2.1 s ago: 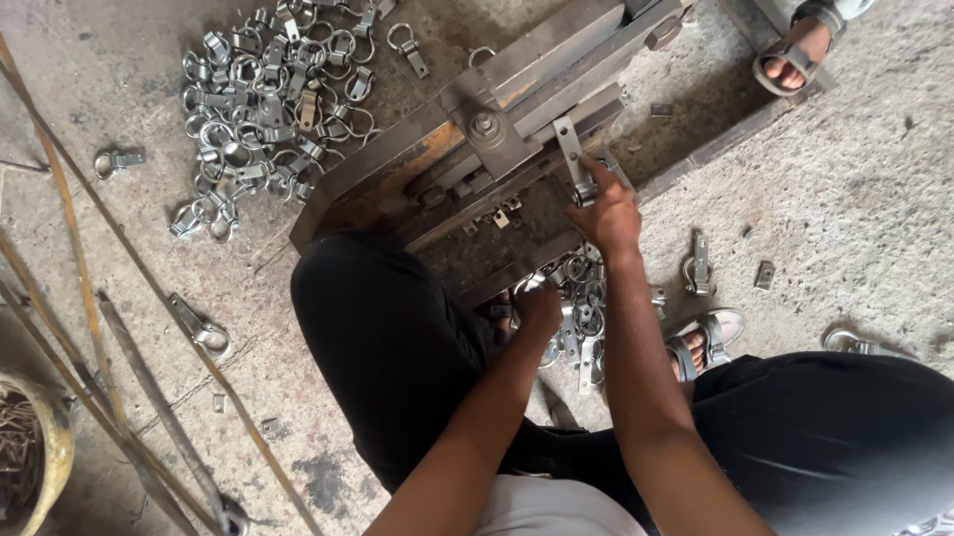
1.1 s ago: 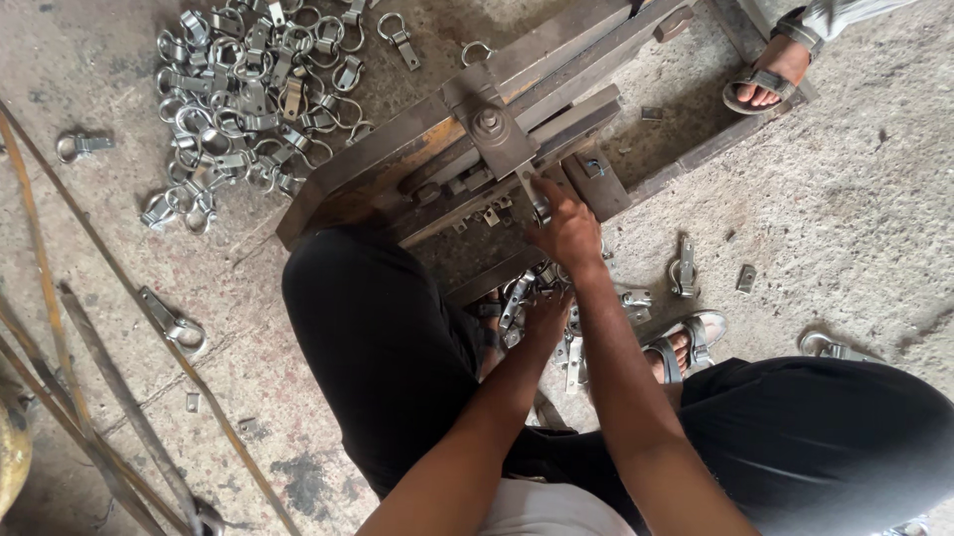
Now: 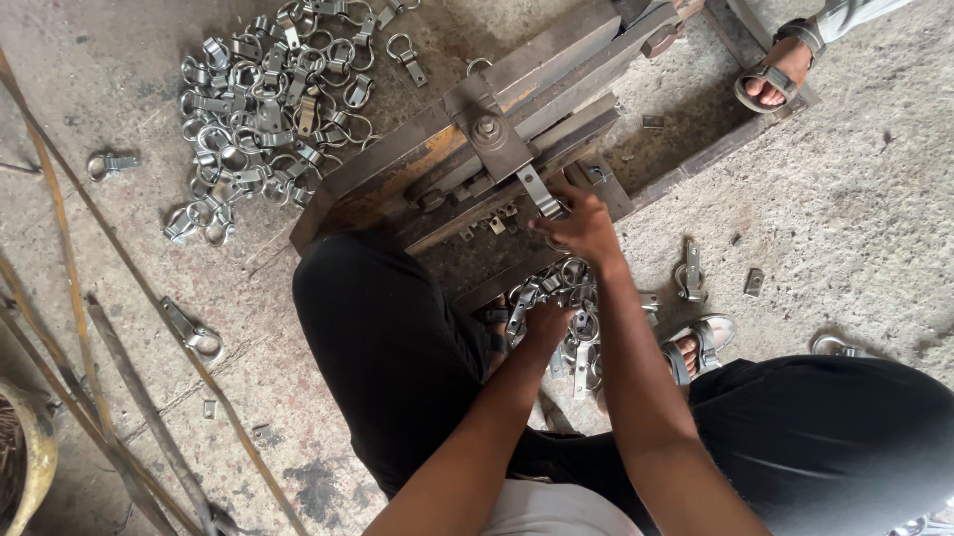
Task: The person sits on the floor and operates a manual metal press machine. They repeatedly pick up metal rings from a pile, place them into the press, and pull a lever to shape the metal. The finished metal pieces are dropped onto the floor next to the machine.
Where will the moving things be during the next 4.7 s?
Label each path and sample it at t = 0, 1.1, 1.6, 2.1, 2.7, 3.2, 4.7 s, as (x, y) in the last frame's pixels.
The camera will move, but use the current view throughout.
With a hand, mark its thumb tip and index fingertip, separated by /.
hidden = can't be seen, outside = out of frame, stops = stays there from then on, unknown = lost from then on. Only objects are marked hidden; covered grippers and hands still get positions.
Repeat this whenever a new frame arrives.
metal ring with flat strap: (541, 197) (555, 172) (533, 192) (533, 190) (539, 189) (542, 195) (429, 43)
metal ring with flat strap: hidden (502, 326) (517, 346) (542, 266) (561, 275) (531, 284) (588, 257)
left hand: (573, 310)/(582, 304) (522, 347)/(526, 328) (547, 352)/(539, 340) (541, 283)/(527, 274) (564, 292)/(549, 282) (555, 320)/(545, 312) (588, 279)/(573, 266)
right hand: (531, 224)/(546, 186) (550, 185)/(559, 161) (527, 200)/(532, 172) (527, 196)/(531, 170) (533, 187)/(537, 166) (555, 190)/(542, 178) (652, 157)/(635, 147)

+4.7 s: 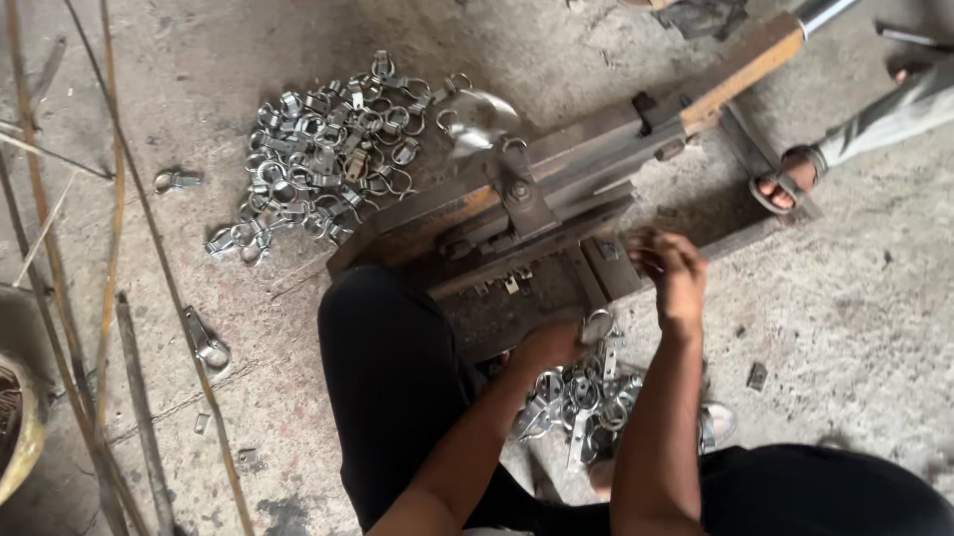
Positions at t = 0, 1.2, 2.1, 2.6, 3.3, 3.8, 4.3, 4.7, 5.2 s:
metal ring with flat strap: (595, 328) (568, 254) (558, 259) (582, 250) (572, 238) (552, 253) (554, 246) (554, 247) (567, 251)
metal ring with flat strap: hidden hidden hidden hidden hidden hidden (511, 394) (536, 367) (573, 330)
left hand: (593, 349)/(580, 335) (545, 353)/(538, 319) (542, 366)/(523, 319) (539, 365)/(533, 318) (546, 381)/(539, 374) (558, 400)/(554, 389) (542, 403)/(533, 394) (547, 408)/(539, 393) (560, 361)/(559, 334)
right hand: (662, 240)/(648, 230) (574, 266)/(569, 240) (567, 266)/(562, 246) (571, 277)/(587, 243) (557, 258)/(582, 235) (538, 268)/(558, 240) (543, 263)/(561, 231) (541, 263)/(559, 231) (559, 265)/(571, 234)

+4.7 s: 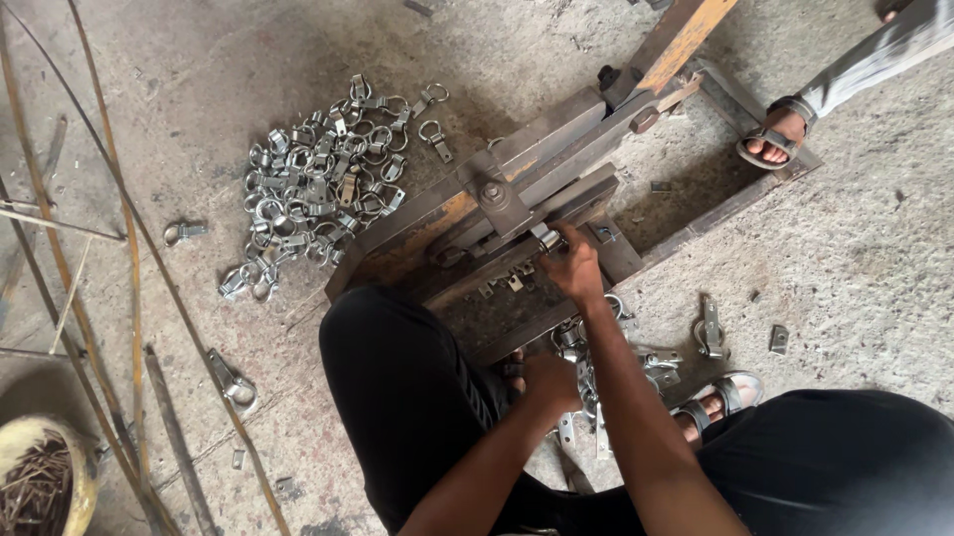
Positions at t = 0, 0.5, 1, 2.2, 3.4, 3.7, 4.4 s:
metal ring with flat strap: (549, 240) (562, 241) (644, 98) hidden hidden hidden hidden
metal ring with flat strap: (552, 361) (582, 319) (583, 272) (577, 240) (567, 252) (589, 226) (556, 242)
left hand: (568, 400)/(558, 386) (574, 351)/(569, 325) (599, 309)/(580, 287) (598, 362)/(596, 349) (595, 391)/(576, 381) (574, 400)/(566, 396) (556, 392)/(544, 379)
right hand: (538, 257)/(551, 223) (556, 257)/(564, 224) (664, 239)/(689, 176) (563, 272)/(583, 228) (551, 283)/(564, 241) (573, 254)/(597, 230) (538, 260)/(558, 230)

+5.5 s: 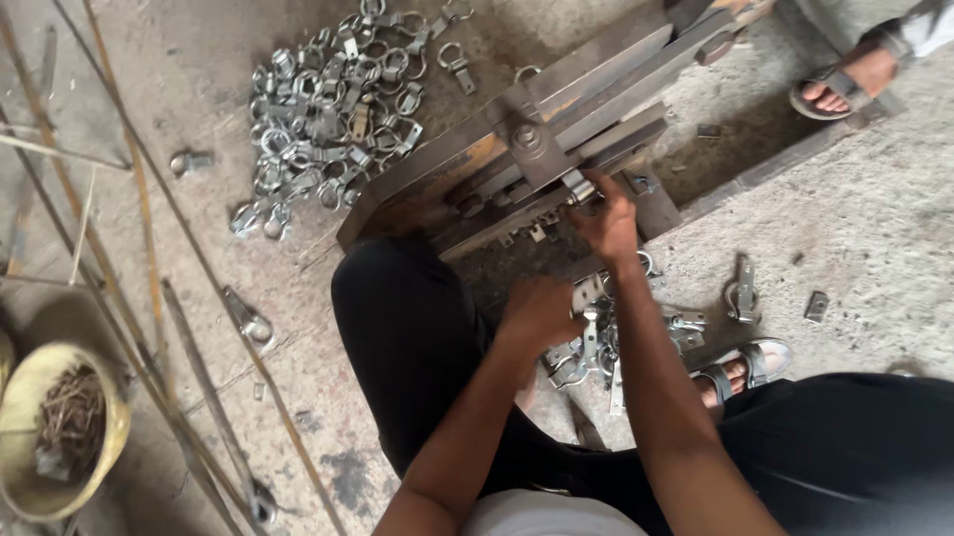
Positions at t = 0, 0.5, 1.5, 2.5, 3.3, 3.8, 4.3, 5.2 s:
metal ring with flat strap: (580, 189) (584, 192) (664, 33) hidden hidden hidden hidden hidden
metal ring with flat strap: (587, 292) (583, 270) (601, 204) (609, 192) (586, 216) (585, 203) (619, 180) (582, 199)
left hand: (583, 322)/(565, 303) (597, 293)/(574, 266) (607, 247)/(599, 229) (596, 283)/(586, 278) (570, 294)/(567, 293) (566, 348)/(560, 343) (564, 338)/(560, 329) (374, 241)/(392, 237)
right hand: (566, 208)/(584, 171) (566, 206)/(586, 174) (692, 177)/(703, 133) (597, 227)/(621, 186) (578, 243)/(592, 201) (583, 227)/(597, 191) (602, 209)/(629, 190) (565, 208)/(588, 180)

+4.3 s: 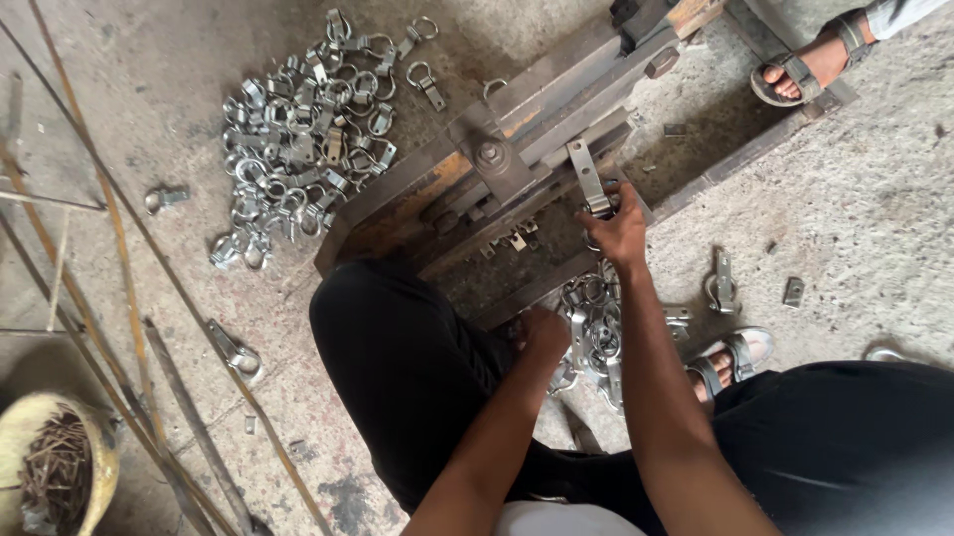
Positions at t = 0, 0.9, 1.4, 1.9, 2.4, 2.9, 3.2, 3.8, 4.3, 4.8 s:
metal ring with flat strap: (592, 185) (558, 205) (562, 207) (563, 204) (681, 32) hidden hidden hidden hidden hidden
metal ring with flat strap: hidden (389, 272) (579, 362) (540, 270) (571, 257) (570, 217) (591, 201) (571, 224) (565, 221) (588, 210)
left hand: (553, 343)/(548, 334) (353, 264)/(370, 259) (577, 292)/(590, 309) (553, 278)/(552, 269) (594, 283)/(579, 248) (602, 271)/(563, 224) (589, 278)/(577, 250) (604, 339)/(604, 322) (579, 329)/(575, 320) (610, 363)/(621, 320)
right hand: (578, 214)/(602, 193) (541, 216)/(562, 187) (545, 217)/(567, 186) (552, 221)/(569, 193) (631, 192)/(676, 118) (571, 260)/(567, 239) (579, 221)/(603, 188) (570, 227)/(565, 197) (574, 229)/(559, 195) (616, 214)/(588, 201)

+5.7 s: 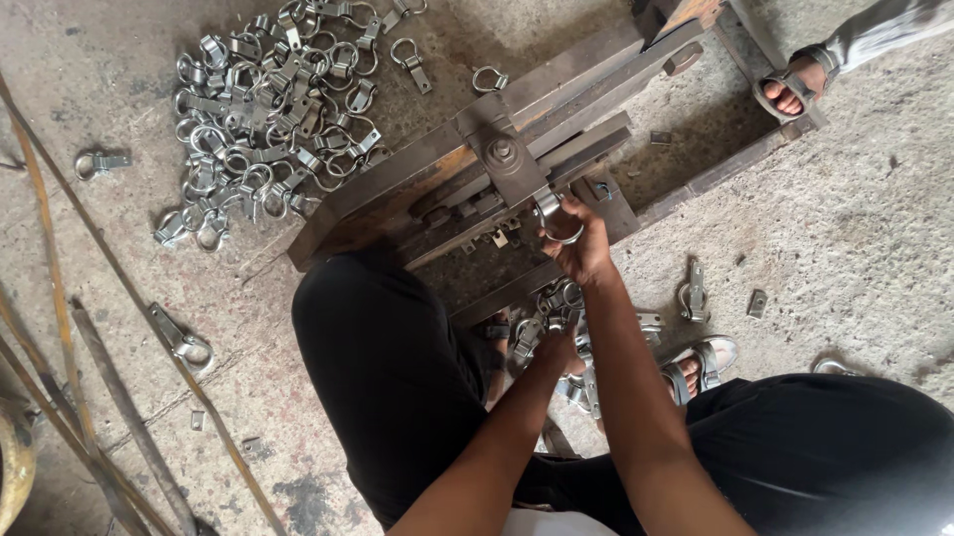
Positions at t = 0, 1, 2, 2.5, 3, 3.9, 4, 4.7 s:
metal ring with flat strap: (555, 214) (548, 203) (555, 203) (569, 207) (766, 86) hidden hidden hidden
metal ring with flat strap: hidden (570, 284) (563, 268) (562, 273) (574, 271) (561, 209) (558, 221) (566, 220)
left hand: (580, 366)/(573, 318) (570, 293)/(570, 269) (568, 272)/(574, 278) (567, 270)/(575, 279) (576, 284)/(577, 266) (531, 223)/(546, 217) (520, 228)/(550, 227) (553, 219)/(562, 218)
right hand: (567, 201)/(550, 201) (561, 187)/(545, 195) (570, 189)/(551, 190) (585, 198)/(571, 196) (771, 201)/(771, 148) (550, 236)/(560, 189) (542, 237)/(558, 191) (601, 208)/(575, 199)

